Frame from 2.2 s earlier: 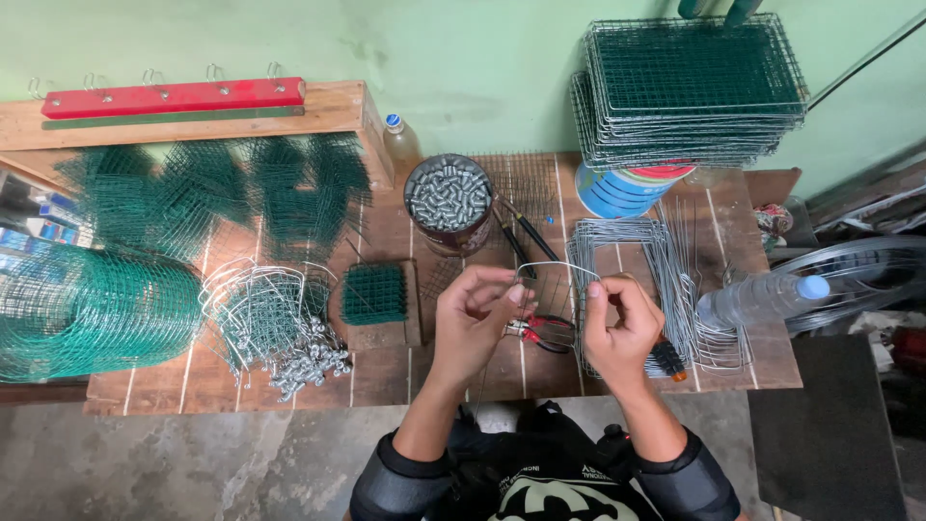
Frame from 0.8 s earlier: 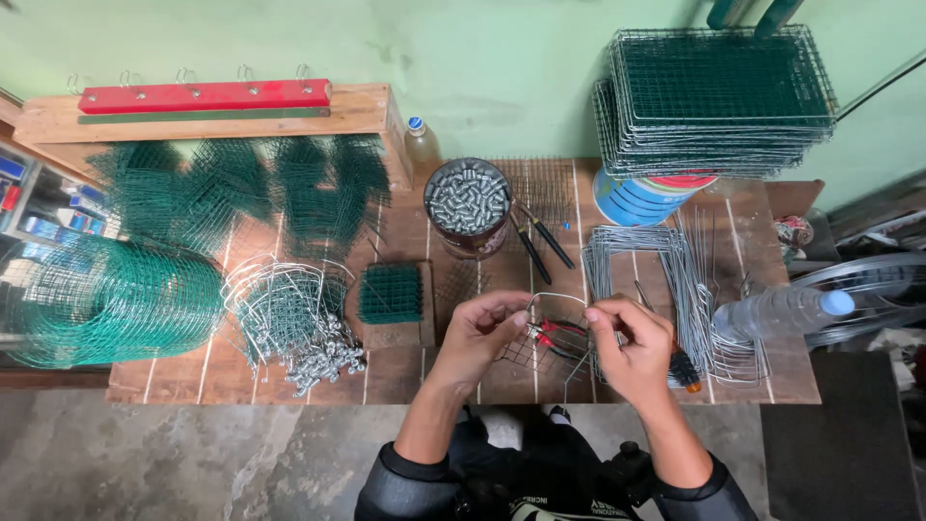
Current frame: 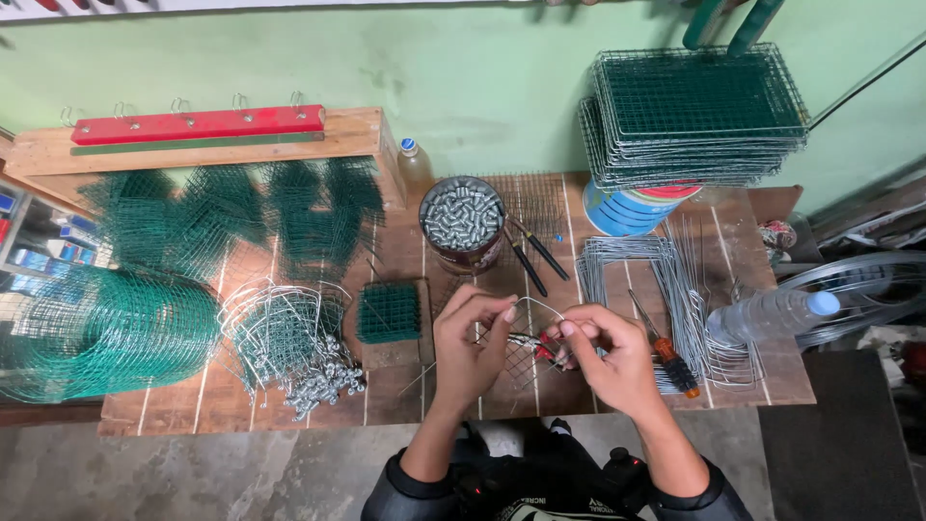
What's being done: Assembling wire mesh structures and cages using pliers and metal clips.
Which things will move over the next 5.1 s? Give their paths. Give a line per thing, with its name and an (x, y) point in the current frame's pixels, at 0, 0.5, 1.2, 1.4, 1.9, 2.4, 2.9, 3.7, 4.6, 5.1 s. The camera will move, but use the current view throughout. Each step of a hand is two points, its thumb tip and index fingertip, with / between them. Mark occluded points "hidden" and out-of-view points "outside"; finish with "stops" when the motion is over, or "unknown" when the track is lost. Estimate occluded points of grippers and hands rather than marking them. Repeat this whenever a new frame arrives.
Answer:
bent wire frame with mesh panel: (521, 344) (528, 343) (536, 343) (530, 339) (532, 345) (593, 322) (624, 325) (565, 283) (509, 215) (514, 220)
left hand: (509, 310)/(511, 302) (510, 312)/(517, 307) (520, 307)/(526, 308) (521, 298)/(517, 299) (519, 306)/(525, 312) (525, 336)/(534, 320) (554, 350)/(566, 341) (507, 322)/(517, 319) (452, 271)/(462, 263) (456, 273)/(465, 268)
right hand: (567, 327)/(559, 324) (575, 317)/(570, 313) (580, 312)/(576, 304) (574, 317)/(570, 306) (572, 321)/(571, 315) (639, 300)/(632, 302) (672, 304)/(664, 306) (637, 286)/(623, 272) (537, 290)/(535, 293) (542, 287)/(535, 285)

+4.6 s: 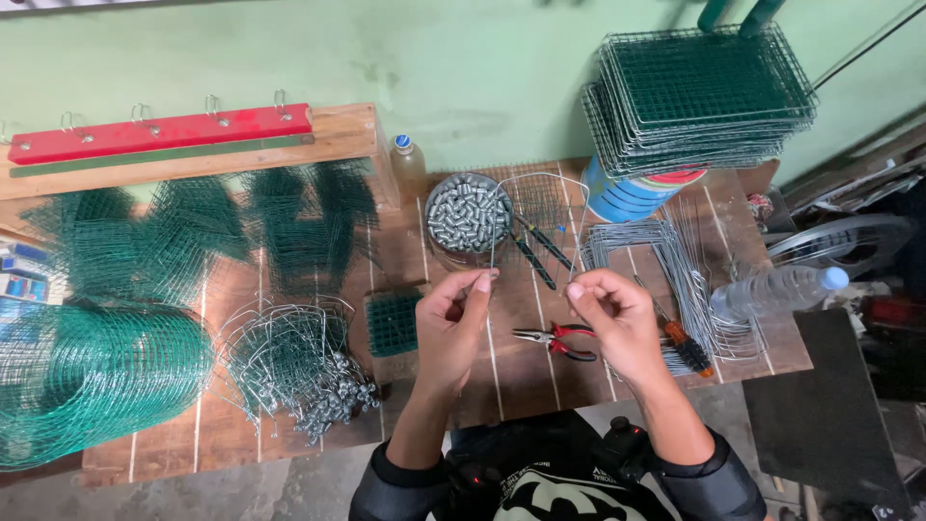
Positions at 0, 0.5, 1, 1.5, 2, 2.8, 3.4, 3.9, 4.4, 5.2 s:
bent wire frame with mesh panel: (540, 217) (543, 221) (548, 222) (557, 209) (555, 212) (470, 179) (531, 219) (561, 214) (577, 212) (517, 165)
red-handled needle-nose pliers: (556, 340) (556, 340) (556, 340) (556, 340) (556, 340) (554, 345) (617, 236) (621, 221) (631, 225) (561, 291)
left hand: (486, 283)/(494, 273) (487, 283)/(495, 277) (499, 277)/(509, 281) (513, 268)/(521, 269) (515, 264)/(521, 264) (455, 244)/(466, 240) (486, 253)/(487, 252) (481, 253)/(475, 246) (534, 276)/(545, 241) (501, 250)/(491, 202)
right hand: (574, 293)/(571, 297) (577, 289)/(567, 286) (577, 288)/(565, 290) (590, 269)/(579, 276) (580, 268)/(575, 268) (561, 362)/(561, 338) (590, 263)/(591, 240) (588, 238)/(598, 238) (591, 247)/(603, 241) (558, 316)/(570, 325)

